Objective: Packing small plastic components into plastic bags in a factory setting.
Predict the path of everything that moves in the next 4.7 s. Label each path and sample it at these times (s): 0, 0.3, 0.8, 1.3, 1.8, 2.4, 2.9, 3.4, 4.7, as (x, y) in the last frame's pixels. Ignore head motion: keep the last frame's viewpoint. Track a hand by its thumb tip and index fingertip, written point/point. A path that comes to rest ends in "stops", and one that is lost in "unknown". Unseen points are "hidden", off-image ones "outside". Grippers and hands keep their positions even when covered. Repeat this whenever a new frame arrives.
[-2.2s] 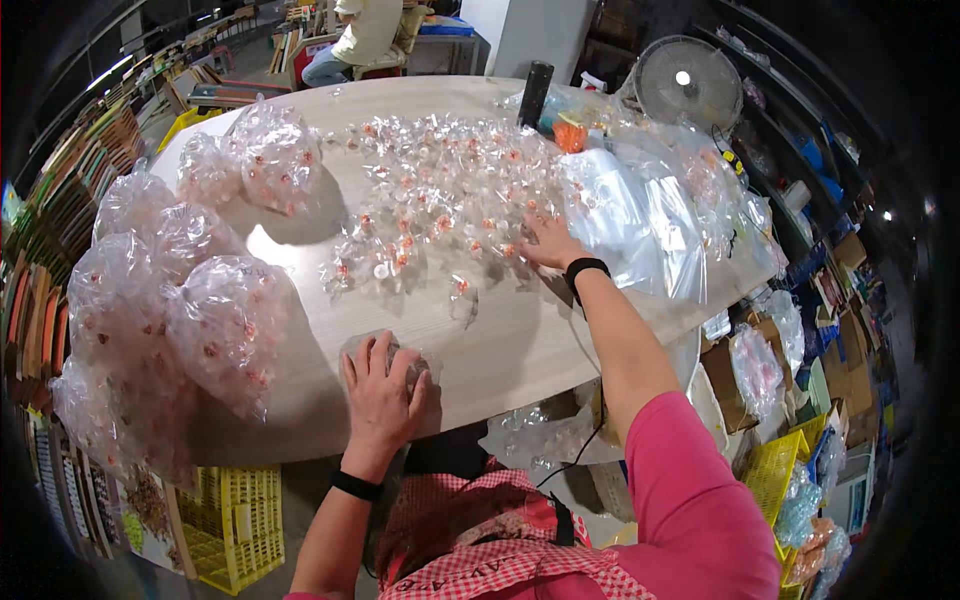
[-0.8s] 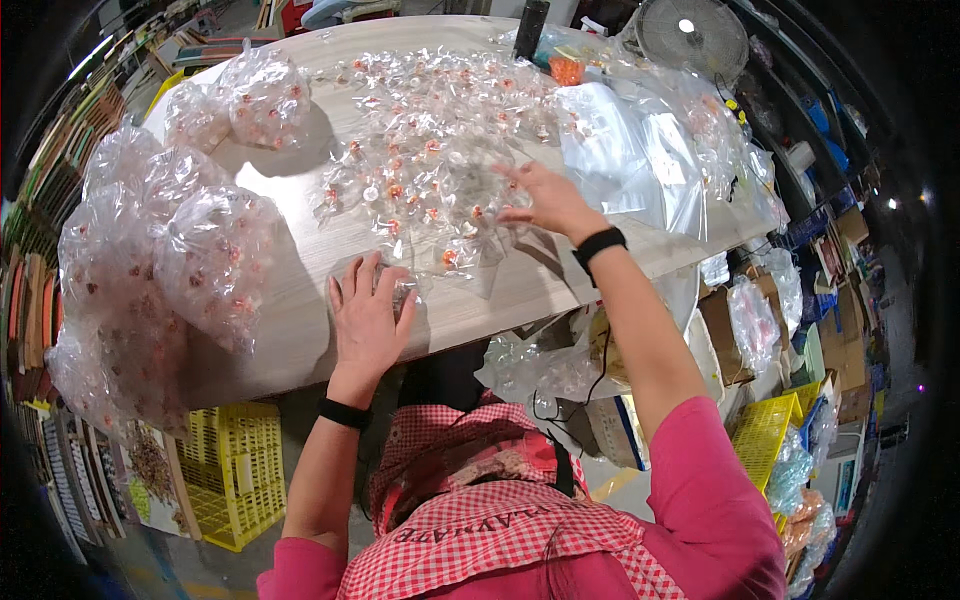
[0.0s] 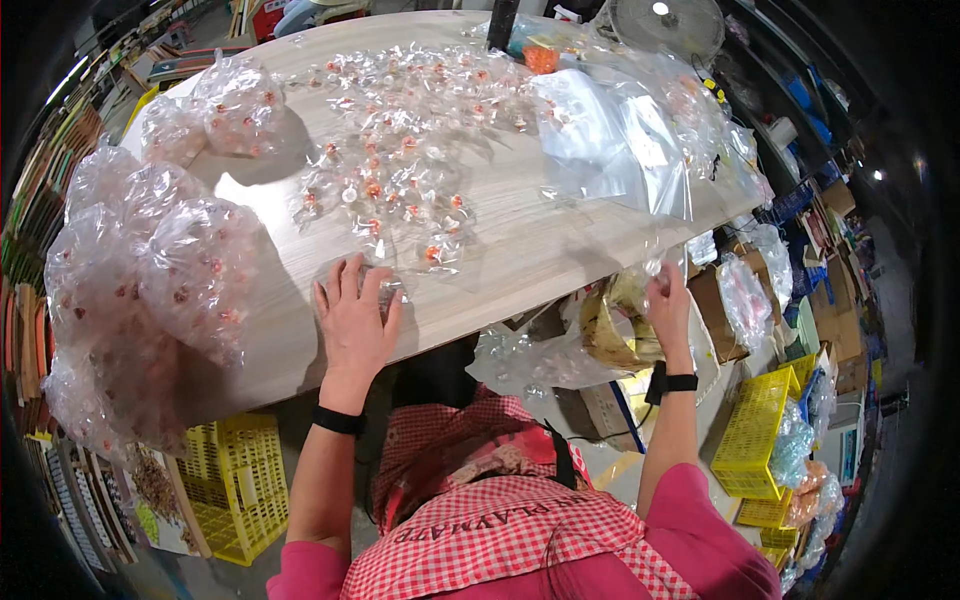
bunch of small clear component packets: (437, 252) (437, 252) (437, 252) (431, 238) (496, 241) (479, 237) (627, 308) hidden hidden
right hand: (649, 280)/(654, 264) (629, 285)/(630, 259) (551, 300)/(542, 293) (413, 247)/(410, 192) (490, 252)/(490, 225) (474, 266)/(474, 242) (627, 301)/(633, 292) (408, 192)/(420, 134) (550, 220)/(551, 186)

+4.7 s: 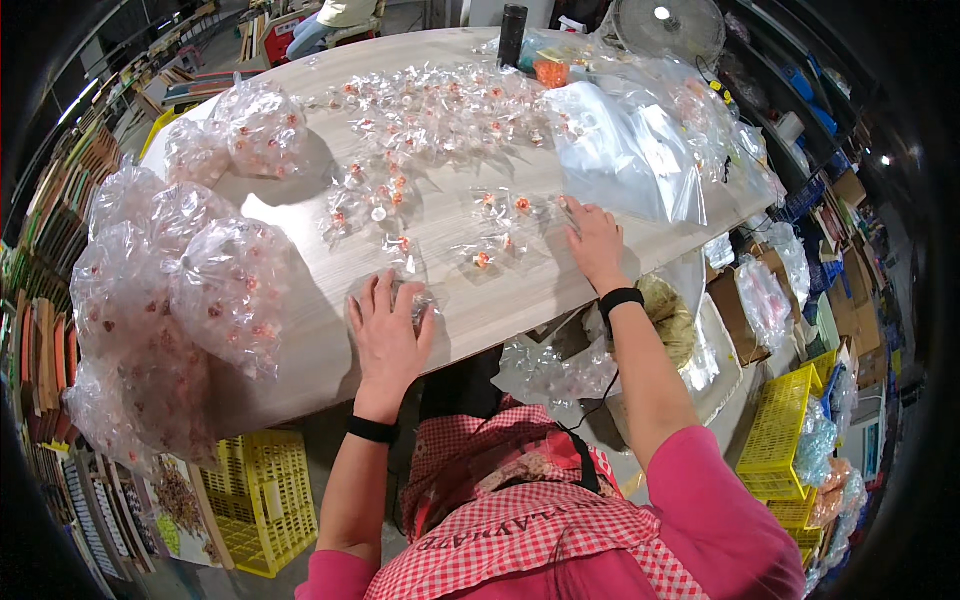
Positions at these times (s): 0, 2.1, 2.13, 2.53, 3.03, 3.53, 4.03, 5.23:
bunch of small clear component packets: (420, 304) (443, 255) (443, 256) (490, 250) (533, 269) (643, 330) hidden hidden
bunch of small clear component packets: (365, 207) (365, 207) (365, 207) (365, 207) (371, 191) (460, 237) (465, 248) (448, 249)
left hand: (428, 312)/(415, 290) (444, 274)/(437, 243) (445, 271)/(438, 240) (490, 245)/(480, 221) (397, 194)/(372, 160) (491, 254)/(483, 206) (448, 289)/(427, 237) (447, 272)/(433, 239)
right hand: (570, 232)/(569, 199) (521, 226)/(528, 190) (502, 237)/(508, 195) (483, 259)/(482, 205) (539, 266)/(535, 254) (649, 326)/(664, 297) (524, 260)/(534, 211) (499, 264)/(496, 229)

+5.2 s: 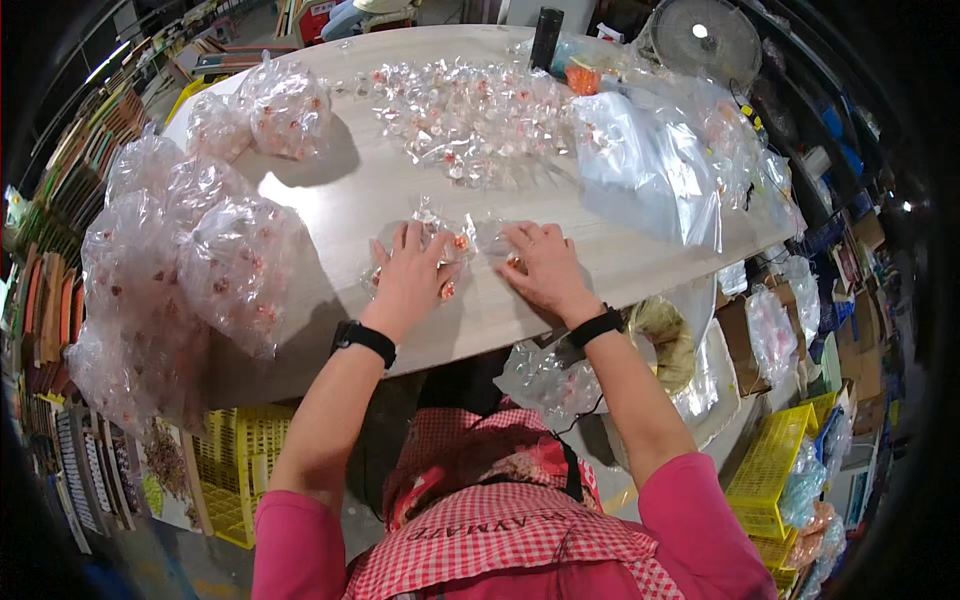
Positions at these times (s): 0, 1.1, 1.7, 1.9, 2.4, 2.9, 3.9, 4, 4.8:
bunch of small clear component packets: (458, 247) (443, 269) (500, 281) (650, 299) hidden hidden hidden hidden hidden
bunch of small clear component packets: hidden hidden hidden hidden hidden hidden (440, 164) (440, 164) (529, 217)
left hand: (454, 270)/(444, 237) (406, 289)/(415, 250) (476, 282)/(486, 269) (463, 246)/(473, 230) (475, 197)/(501, 141) (500, 195)/(523, 145) (559, 282)/(600, 273) (576, 300)/(619, 293) (508, 263)/(506, 211)
right hand: (507, 268)/(507, 233) (461, 314)/(462, 236) (519, 292)/(512, 272) (649, 312)/(653, 296) (610, 147)/(608, 114) (544, 127)/(551, 117) (550, 127)/(538, 116) (541, 131)/(527, 119) (563, 207)/(550, 172)

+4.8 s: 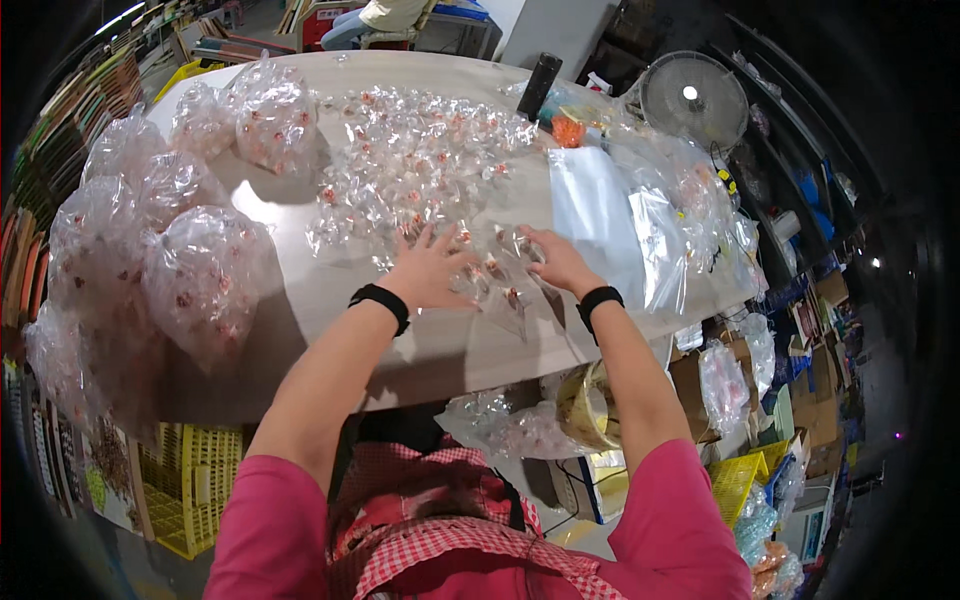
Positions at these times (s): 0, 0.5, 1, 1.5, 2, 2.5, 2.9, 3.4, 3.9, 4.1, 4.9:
bunch of small clear component packets: (495, 270) (472, 283) (459, 286) (450, 301) (450, 301) (415, 320) (510, 352) (611, 409) hidden hidden hidden
left hand: (468, 311)/(471, 258) (450, 301)/(441, 254) (438, 290)/(440, 268) (440, 268)/(450, 232) (370, 337)/(396, 291) (398, 317)/(409, 299) (446, 341)/(457, 322) (435, 354)/(449, 344) (461, 365)/(493, 336) (453, 366)/(494, 342) (500, 482)/(506, 482)
right hand: (527, 259)/(518, 223) (500, 244)/(504, 234) (476, 283)/(480, 272) (600, 341)/(606, 336) (561, 343)/(574, 313) (416, 326)/(414, 294) (497, 360)/(503, 342) (598, 409)/(606, 387) (611, 505)/(610, 495) (546, 508)/(545, 494) (552, 525)/(561, 515)

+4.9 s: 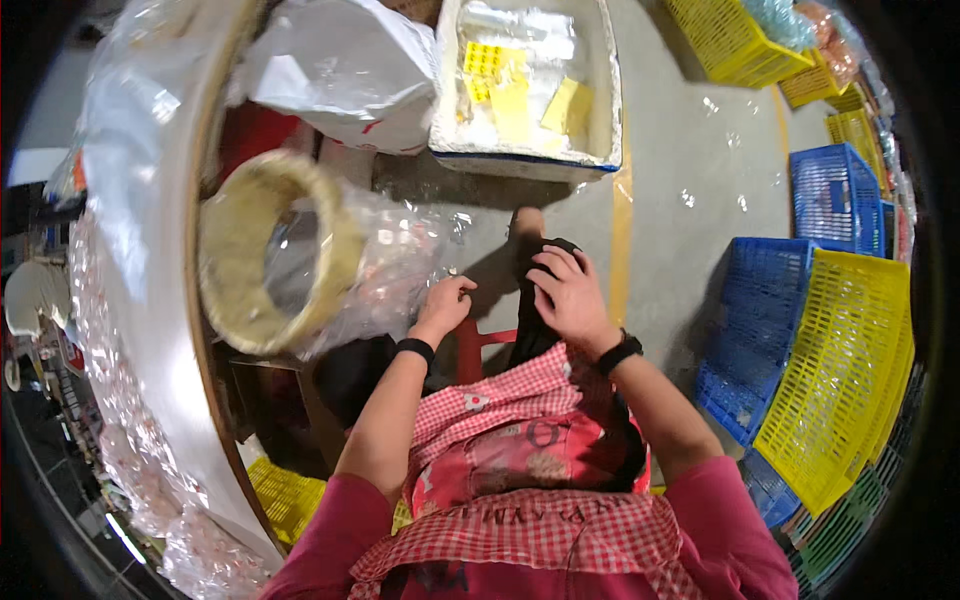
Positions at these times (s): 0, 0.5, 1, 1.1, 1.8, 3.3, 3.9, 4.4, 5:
small clear component packet: hidden (437, 284) (467, 303) (420, 285) (462, 279) hidden hidden hidden hidden
left hand: (467, 296)/(474, 286) (447, 307)/(438, 298) (456, 300)/(449, 298) (435, 294)/(427, 291) (468, 277)/(456, 281) (198, 505)/(171, 503) (418, 533)/(409, 519) (449, 483)/(442, 474) (458, 546)/(452, 534)
right hand: (546, 292)/(539, 273) (566, 308)/(556, 291) (589, 321)/(569, 315) (576, 320)/(557, 310) (562, 311)/(552, 292) (354, 436)/(315, 431) (141, 408)/(121, 410) (150, 351)/(127, 356) (171, 422)/(142, 416)

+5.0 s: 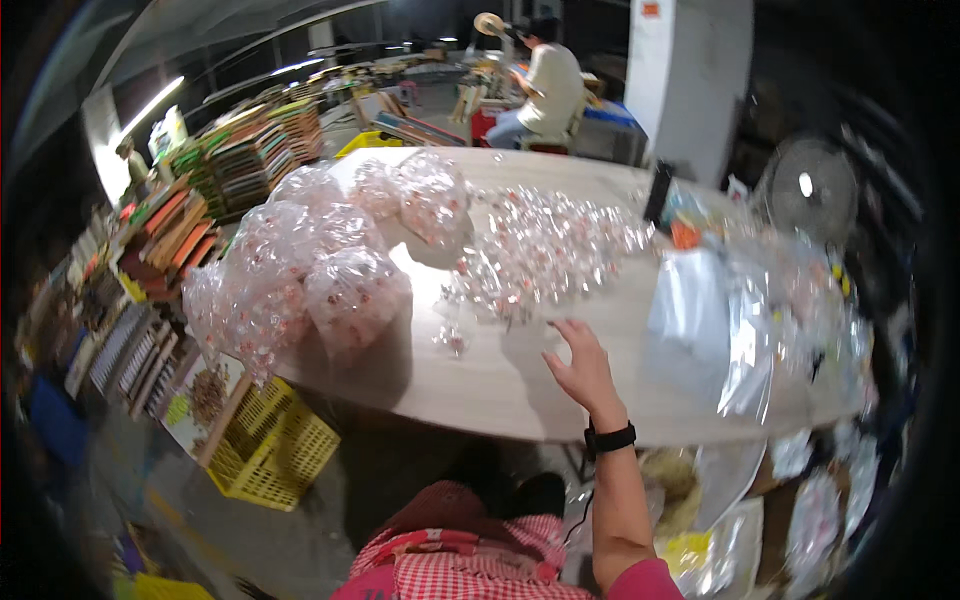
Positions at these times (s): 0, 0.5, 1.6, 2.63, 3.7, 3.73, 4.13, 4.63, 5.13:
bunch of small clear component packets: hidden hidden (600, 295) (580, 322) (561, 336) (559, 336) (549, 347) (549, 347) (563, 354)
left hand: (324, 537)/(331, 530) (258, 314)/(273, 286) (600, 321)/(612, 294) (547, 377)/(554, 350) (539, 383)/(559, 375) (538, 384)/(558, 377) (509, 387)/(536, 351) (511, 399)/(517, 367) (493, 406)/(500, 371)
right hand: (550, 358)/(557, 323) (597, 477)/(631, 438) (596, 384)/(623, 359) (626, 365)/(635, 352) (662, 404)/(674, 404) (666, 425)/(679, 422) (637, 454)/(659, 428) (551, 482)/(549, 463) (559, 343)/(569, 306)

